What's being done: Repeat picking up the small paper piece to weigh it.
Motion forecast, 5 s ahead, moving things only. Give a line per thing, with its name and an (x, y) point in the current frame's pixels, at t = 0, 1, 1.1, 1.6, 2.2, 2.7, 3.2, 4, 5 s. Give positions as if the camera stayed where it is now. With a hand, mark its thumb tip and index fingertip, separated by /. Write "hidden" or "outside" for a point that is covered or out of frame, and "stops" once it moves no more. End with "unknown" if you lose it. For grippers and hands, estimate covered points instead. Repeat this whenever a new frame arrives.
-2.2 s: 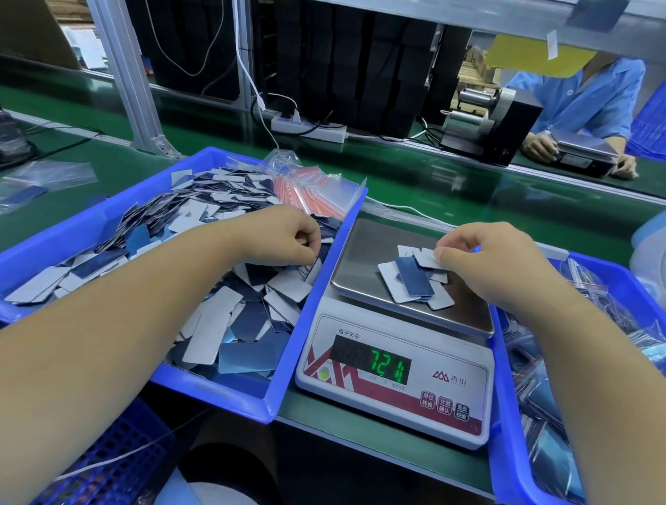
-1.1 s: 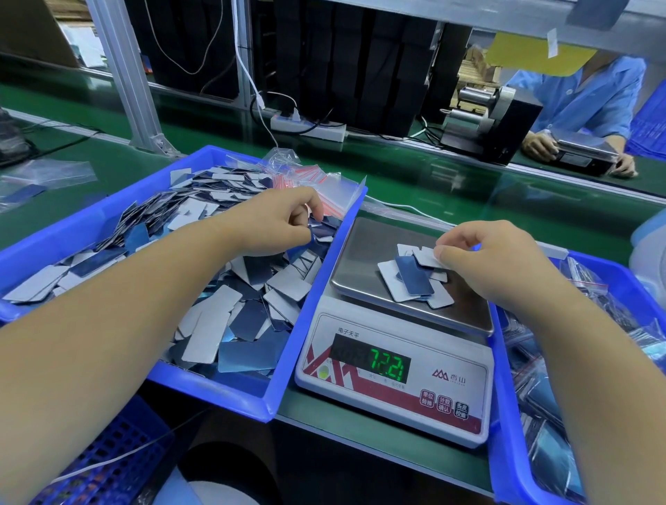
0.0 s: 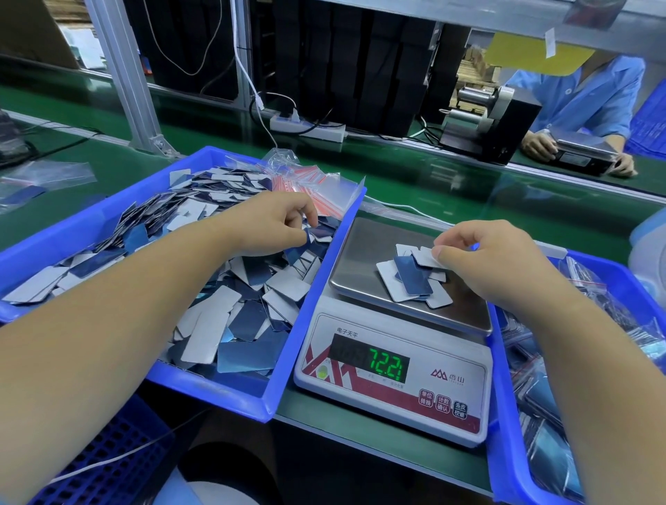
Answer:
small blue rectangular piece: hidden (409, 250) (424, 264) (423, 269) (425, 269) (439, 270) (436, 272) (441, 271) (434, 251)
bunch of blue and white pieces: (412, 277) (412, 277) (412, 277) (412, 277) (422, 275) (428, 276) (426, 278) (429, 276) (416, 255)
left hand: (297, 234)/(314, 229) (410, 241)/(405, 232) (429, 254)/(424, 247) (411, 227)/(405, 224) (420, 297)/(413, 247) (416, 298)/(423, 237) (417, 304)/(404, 257) (410, 304)/(394, 269) (400, 280)/(378, 247)
right hand: (436, 244)/(434, 253) (456, 234)/(448, 245) (456, 236)/(448, 247) (439, 240)/(442, 242) (427, 279)/(430, 254) (436, 287)/(432, 261) (428, 290)/(424, 273) (428, 287)/(437, 276) (417, 264)/(428, 250)

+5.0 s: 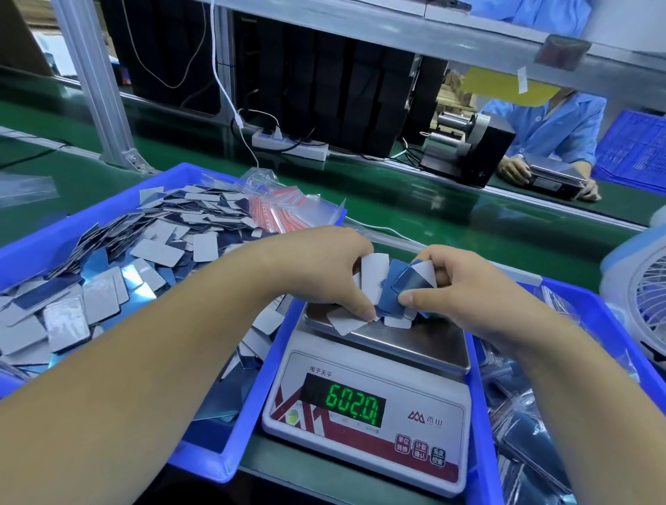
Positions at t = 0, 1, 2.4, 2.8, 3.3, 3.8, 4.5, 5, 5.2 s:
bunch of blue and white pieces: (393, 288) (407, 292) (407, 283) (409, 276) (413, 276) (416, 276) (393, 273) (382, 272) (388, 275)
left hand: (377, 313)/(354, 279) (402, 321)/(383, 287) (374, 283)/(396, 277) (376, 278)/(409, 253) (387, 277)/(413, 242) (399, 266)/(420, 249) (380, 244)/(384, 245) (345, 267)/(329, 263) (350, 265)/(327, 266)
right hand: (394, 297)/(405, 283) (400, 303)/(411, 279) (397, 296)/(411, 273) (392, 298)/(401, 261) (393, 297)/(400, 256) (399, 293)/(406, 262) (393, 281)/(403, 282) (396, 279)/(406, 272) (405, 278)/(412, 274)

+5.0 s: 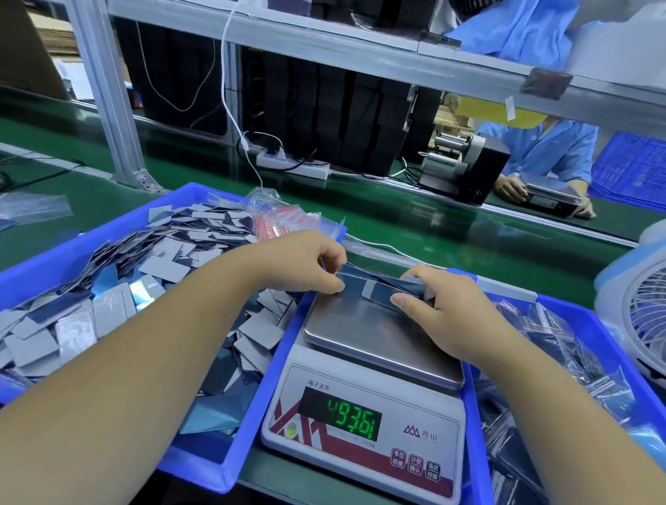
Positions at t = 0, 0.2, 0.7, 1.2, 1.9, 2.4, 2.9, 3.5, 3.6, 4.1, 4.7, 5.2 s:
bunch of blue and white pieces: (378, 288) (383, 291) (394, 296) (391, 297) (397, 308) (397, 311) (397, 306) (399, 305) (398, 307) (393, 305) (391, 310) (391, 304)
left hand: (343, 284)/(328, 280) (348, 282)/(326, 283) (367, 289)/(339, 291) (376, 295)/(395, 273) (384, 297)/(394, 292) (384, 299)/(392, 296) (381, 298)/(391, 283) (384, 302)/(400, 278) (384, 302)/(399, 285) (384, 303)/(388, 295) (389, 302)/(383, 298) (374, 305)/(404, 275)
right hand: (392, 295)/(401, 289) (401, 295)/(407, 290) (399, 296)/(404, 299) (388, 313)/(387, 294) (413, 280)/(420, 292) (424, 305)/(429, 302) (421, 284)/(417, 274) (403, 280)/(399, 287) (404, 289)/(402, 297) (393, 282)/(388, 292) (379, 293)/(386, 300) (384, 317)/(384, 305)

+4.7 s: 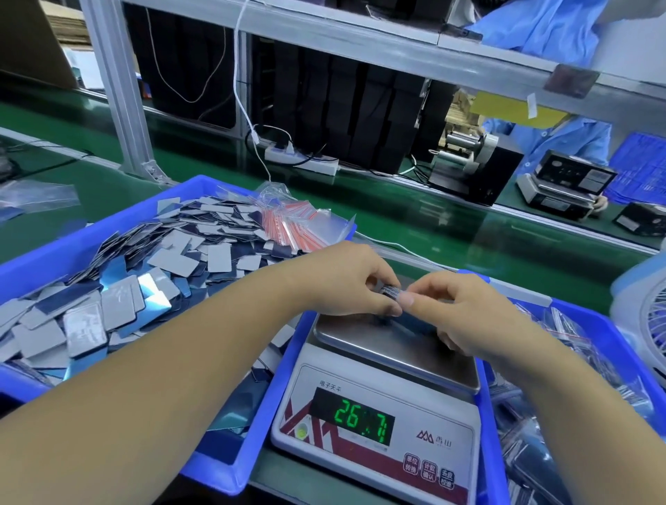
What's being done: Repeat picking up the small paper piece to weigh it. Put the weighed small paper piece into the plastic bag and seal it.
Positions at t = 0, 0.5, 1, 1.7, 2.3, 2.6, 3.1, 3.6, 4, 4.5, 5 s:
bunch of blue and white pieces: (406, 311) (405, 305) (414, 303) (401, 297) (388, 308) (388, 307) (409, 274) (421, 261) (422, 266) (415, 272) (409, 273)
small clear zip bag: hidden hidden hidden hidden hidden (313, 226) (378, 211) (380, 248) (376, 241) (368, 219) (362, 223)
left hand: (404, 303)/(397, 299) (388, 306)/(420, 276) (389, 310)/(420, 252) (310, 221)/(325, 216) (299, 246)/(316, 248) (293, 252)/(301, 257) (364, 228)/(362, 226) (398, 289)/(394, 282) (397, 268)/(387, 273) (387, 255)/(396, 258) (399, 246)/(380, 258)
right hand: (395, 294)/(401, 301) (398, 318)/(399, 306) (404, 303)/(406, 302) (394, 308)/(395, 298) (382, 318)/(381, 305) (382, 316)/(380, 303) (402, 282)/(398, 272) (420, 270)/(414, 255) (418, 272)/(418, 261) (411, 276)/(415, 264) (407, 280)/(411, 266)

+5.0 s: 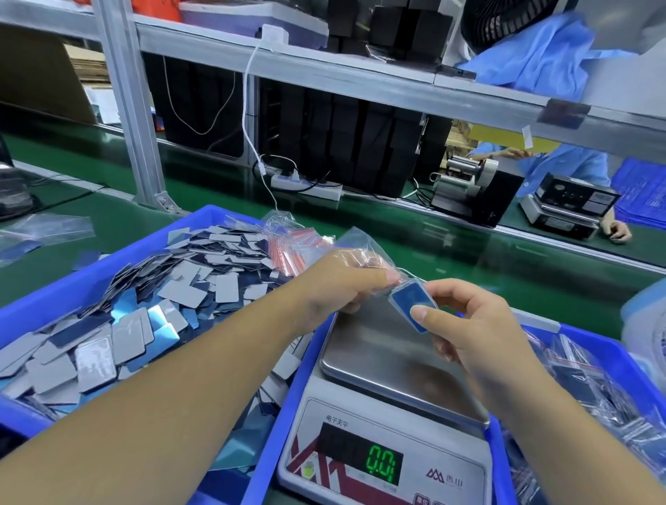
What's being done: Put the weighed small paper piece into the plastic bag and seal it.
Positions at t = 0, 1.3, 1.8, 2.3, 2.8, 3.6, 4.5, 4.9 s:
bunch of blue and white pieces: (413, 304) (427, 289) (425, 295) (418, 308) (412, 275) (405, 266) (420, 271) (399, 266)
small clear zip bag: (365, 255) (381, 274) (384, 266) (388, 264) (377, 245) (388, 250) (407, 260) (396, 258)
left hand: (402, 277)/(384, 289) (402, 261)/(389, 287) (413, 286)/(424, 277) (416, 297)/(418, 287) (406, 266)/(409, 266) (424, 284)/(420, 288) (426, 267)/(444, 261) (421, 272)/(436, 262)
right hand: (411, 310)/(415, 298) (418, 299)/(424, 289) (413, 299)/(416, 290) (407, 316)/(412, 305) (423, 303)/(427, 286) (426, 297)/(432, 287) (437, 297)/(441, 287) (421, 298)/(417, 290)

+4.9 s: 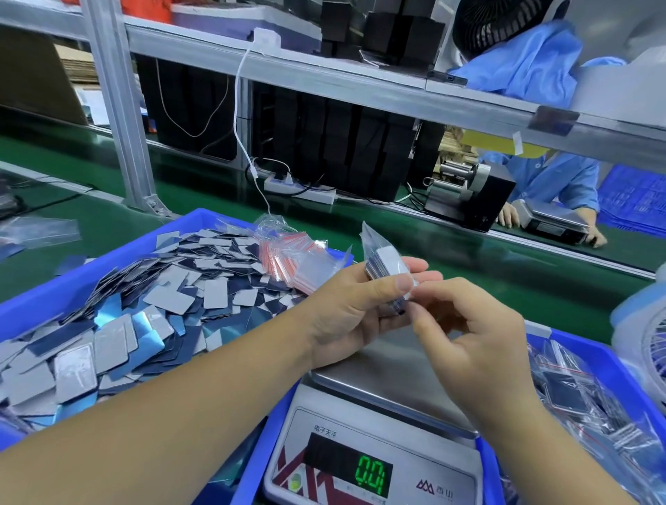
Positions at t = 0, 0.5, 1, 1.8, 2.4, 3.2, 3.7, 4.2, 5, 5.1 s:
bunch of blue and white pieces: (389, 272) (374, 256) (388, 263) (380, 268) (414, 327) (398, 338) (398, 335) stops
small clear zip bag: (386, 264) (373, 256) (386, 260) (378, 266) (416, 319) (398, 331) (398, 328) (401, 319) stops
left hand: (411, 279)/(426, 268) (404, 256)/(417, 254) (421, 275)/(439, 274) (428, 279)/(441, 274) (417, 312)/(426, 290) (392, 312)/(404, 310) (394, 298)/(406, 302) (392, 290)/(399, 291) (396, 298)/(396, 296) (396, 297)/(396, 297)
right hand: (411, 305)/(407, 297) (407, 301)/(408, 294) (406, 299)/(399, 288) (400, 307)/(389, 300) (421, 293)/(424, 305) (410, 327)/(406, 317) (411, 323)/(406, 307) (421, 306)/(429, 289) stops

